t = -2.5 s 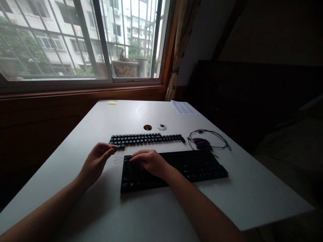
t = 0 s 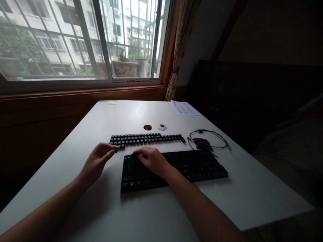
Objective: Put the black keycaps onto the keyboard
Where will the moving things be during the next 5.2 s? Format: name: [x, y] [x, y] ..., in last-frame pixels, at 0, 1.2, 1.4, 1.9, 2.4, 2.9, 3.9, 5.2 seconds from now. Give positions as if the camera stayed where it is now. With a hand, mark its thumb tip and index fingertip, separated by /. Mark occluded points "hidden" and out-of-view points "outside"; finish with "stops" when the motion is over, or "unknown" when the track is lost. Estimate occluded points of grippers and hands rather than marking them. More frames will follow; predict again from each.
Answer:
black keycap: [115, 149] [115, 149] [115, 149] [115, 149] [117, 149] [118, 151] [121, 156] [126, 149]
left hand: [115, 151]/[114, 149] [114, 151]/[112, 150] [114, 151]/[112, 150] [114, 151]/[112, 151] [115, 151]/[115, 148] [118, 152]/[116, 149] [119, 158]/[123, 155] [116, 163]/[125, 158]
right hand: [139, 157]/[133, 154] [138, 155]/[135, 151] [139, 155]/[136, 148] [139, 153]/[138, 145] [139, 153]/[139, 143] [139, 153]/[138, 146] stops

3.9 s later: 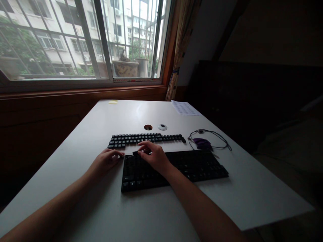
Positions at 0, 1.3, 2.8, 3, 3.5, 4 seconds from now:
wire keycap puller: [136, 153] [136, 152] [144, 149] [145, 149] [144, 148] [135, 154]
black keycap: [121, 156] [127, 149] stops
left hand: [120, 158]/[123, 155] [116, 162]/[126, 158] [120, 162]/[128, 149] [120, 161]/[128, 148] [118, 157]/[122, 151] [124, 160]/[124, 159]
right hand: [139, 153]/[138, 146] [139, 153]/[138, 146] [148, 145]/[147, 143] [148, 145]/[147, 143] [148, 145]/[147, 143] [139, 154]/[139, 147]

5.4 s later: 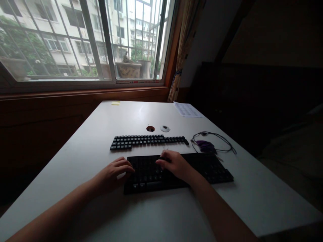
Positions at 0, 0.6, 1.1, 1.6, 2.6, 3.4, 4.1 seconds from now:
wire keycap puller: [164, 159] [161, 156] [157, 160] [149, 166] [149, 173] [145, 184] [146, 190]
black keycap: hidden hidden [150, 169] [136, 171] stops
left hand: [129, 174]/[135, 174] [129, 174]/[135, 174] [130, 172]/[135, 169] [133, 172]/[137, 163] [132, 172]/[132, 164] [132, 174]/[128, 166] [133, 171]/[126, 168]
right hand: [157, 162]/[161, 164] [158, 157]/[161, 161] [157, 157]/[159, 159] [148, 171]/[147, 166] [147, 176]/[144, 172] [147, 186]/[140, 181] [145, 185]/[148, 190]

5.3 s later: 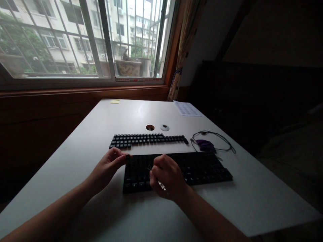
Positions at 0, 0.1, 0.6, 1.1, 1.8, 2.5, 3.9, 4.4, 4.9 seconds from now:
wire keycap puller: [157, 179] [158, 177] [158, 174] [155, 176] [157, 160] [140, 151] stops
black keycap: [128, 157] [129, 158] [137, 166] [137, 171] [149, 153] [136, 147] [133, 146] stops
left hand: [125, 156]/[121, 157] [126, 157]/[122, 157] [131, 165]/[127, 164] [134, 171]/[131, 169] [123, 159]/[124, 157] [124, 162]/[127, 161] stops
right hand: [152, 173]/[155, 178] [153, 170]/[154, 174] [145, 172]/[141, 165] [141, 176]/[137, 170] [151, 156]/[150, 153] [140, 150]/[137, 149] [136, 151]/[134, 145] stops

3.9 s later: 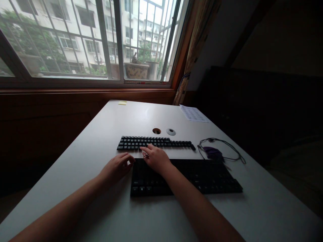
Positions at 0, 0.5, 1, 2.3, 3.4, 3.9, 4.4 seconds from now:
wire keycap puller: [146, 155] [147, 156] [146, 156] [180, 158] [183, 165] [184, 168] [180, 167]
right hand: [143, 154]/[141, 148] [143, 154]/[141, 148] [144, 154]/[141, 147] [185, 150]/[178, 155] [181, 162]/[178, 166] [181, 165]/[178, 169] [175, 165]/[173, 172]

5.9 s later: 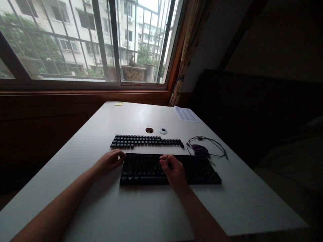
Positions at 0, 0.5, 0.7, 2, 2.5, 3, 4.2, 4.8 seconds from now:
wire keycap puller: [166, 161] [160, 158] [162, 157] [165, 156] [163, 157] stops
black keycap: hidden hidden hidden hidden [155, 164] [153, 162] [150, 158] [149, 157]
left hand: [123, 158]/[125, 159] [124, 159]/[125, 158] [124, 159]/[125, 159] [150, 167]/[154, 164] [151, 168]/[156, 165] [151, 164]/[153, 162] [149, 161]/[151, 157] [149, 158]/[150, 156]
right hand: [162, 160]/[161, 162] [161, 160]/[159, 159] [162, 158]/[160, 159] [166, 152]/[163, 157] [165, 152]/[162, 156] [166, 152]/[162, 155] [165, 155]/[160, 154] [164, 158]/[159, 155]

